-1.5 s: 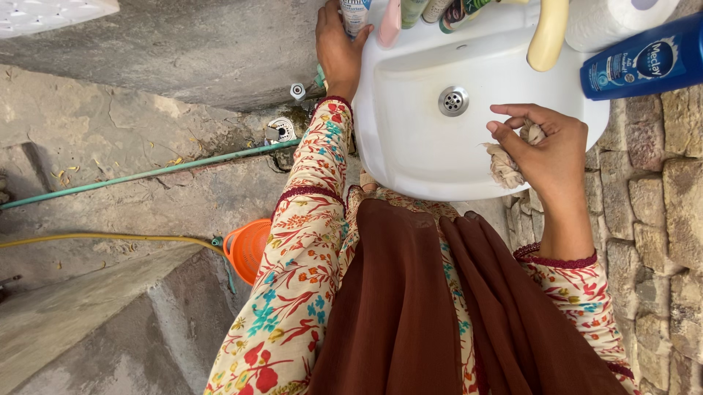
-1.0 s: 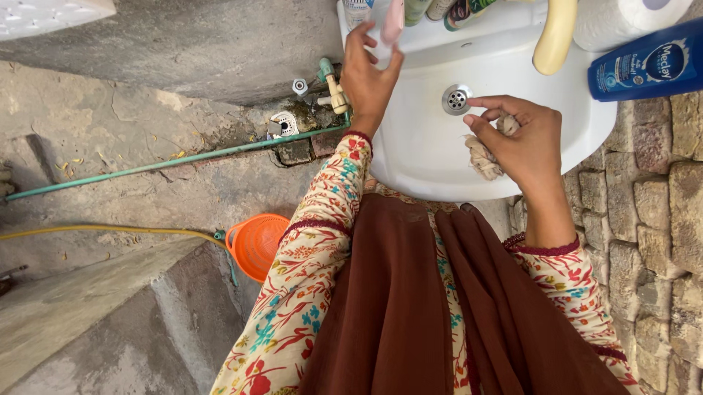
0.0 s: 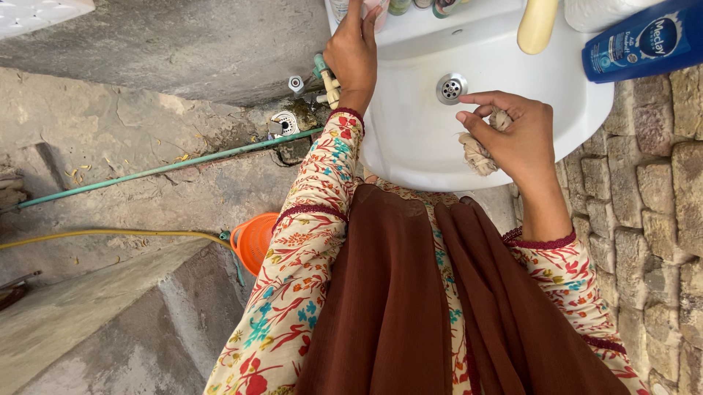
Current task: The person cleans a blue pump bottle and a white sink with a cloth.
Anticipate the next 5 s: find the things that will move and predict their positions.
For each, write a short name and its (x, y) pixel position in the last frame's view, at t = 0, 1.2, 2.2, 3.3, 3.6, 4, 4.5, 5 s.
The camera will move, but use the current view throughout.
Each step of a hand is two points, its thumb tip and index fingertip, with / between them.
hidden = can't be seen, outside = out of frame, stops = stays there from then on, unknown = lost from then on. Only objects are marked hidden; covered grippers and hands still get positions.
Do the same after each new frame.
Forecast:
beige cleaning cloth: (480, 148) (389, 169) (421, 177) (509, 48) (471, 118) (498, 131) (531, 36) (424, 60)
left hand: (371, 13)/outside (382, 140)/(373, 114) (378, 140)/(350, 112) (403, 184)/(366, 134) stops
right hand: (463, 117)/(462, 99) (400, 168)/(398, 164) (425, 175)/(412, 176) (502, 76)/(495, 58) (477, 141)/(465, 129) (525, 125)/(509, 117) (499, 75)/(511, 36) (422, 85)/(423, 43)

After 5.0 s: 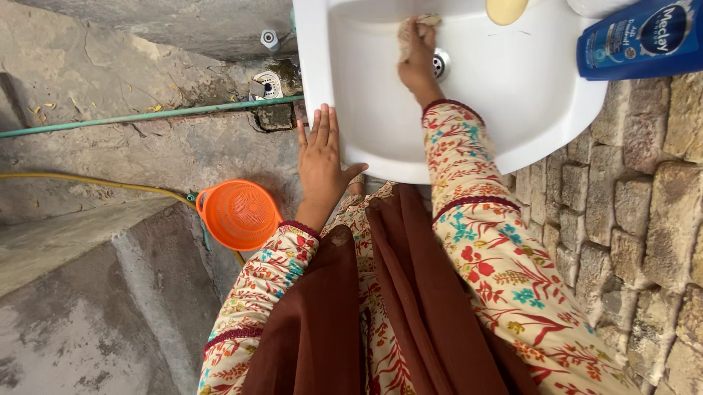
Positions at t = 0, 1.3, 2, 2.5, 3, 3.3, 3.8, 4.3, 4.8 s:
beige cleaning cloth: (413, 33) (498, 52) (506, 73) (374, 117) (431, 80) (362, 119) (534, 125) (375, 145) (532, 97)
left hand: (365, 170)/(328, 109) (365, 167)/(327, 107) (363, 164)/(328, 104) (362, 166)/(325, 103) (363, 162)/(328, 101) (362, 162)/(325, 99) stops
right hand: (409, 61)/(414, 13) (460, 87)/(494, 49) (481, 99)/(507, 60) (368, 138)/(363, 115) (391, 98)/(406, 66) (358, 136)/(354, 108) (525, 146)/(514, 141) (374, 156)/(367, 144) (501, 110)/(506, 95)

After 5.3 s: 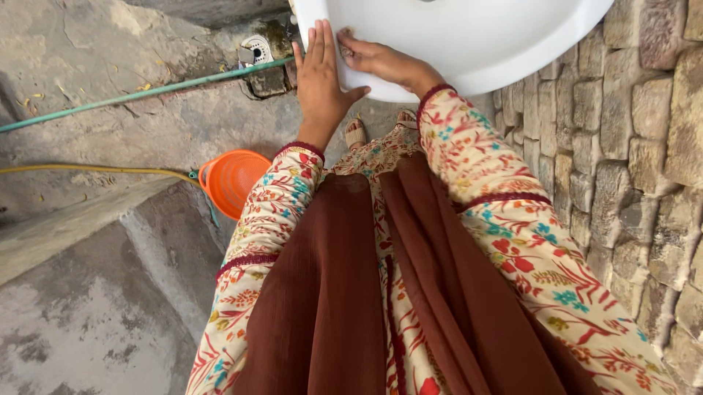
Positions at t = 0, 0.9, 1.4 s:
beige cleaning cloth: (346, 43) (336, 1) (329, 27)
left hand: (366, 98)/(322, 26) (329, 88)/(310, 29) (314, 84)/(285, 32)
right hand: (346, 58)/(341, 33) (338, 5)/outside (351, 64)/(309, 38)

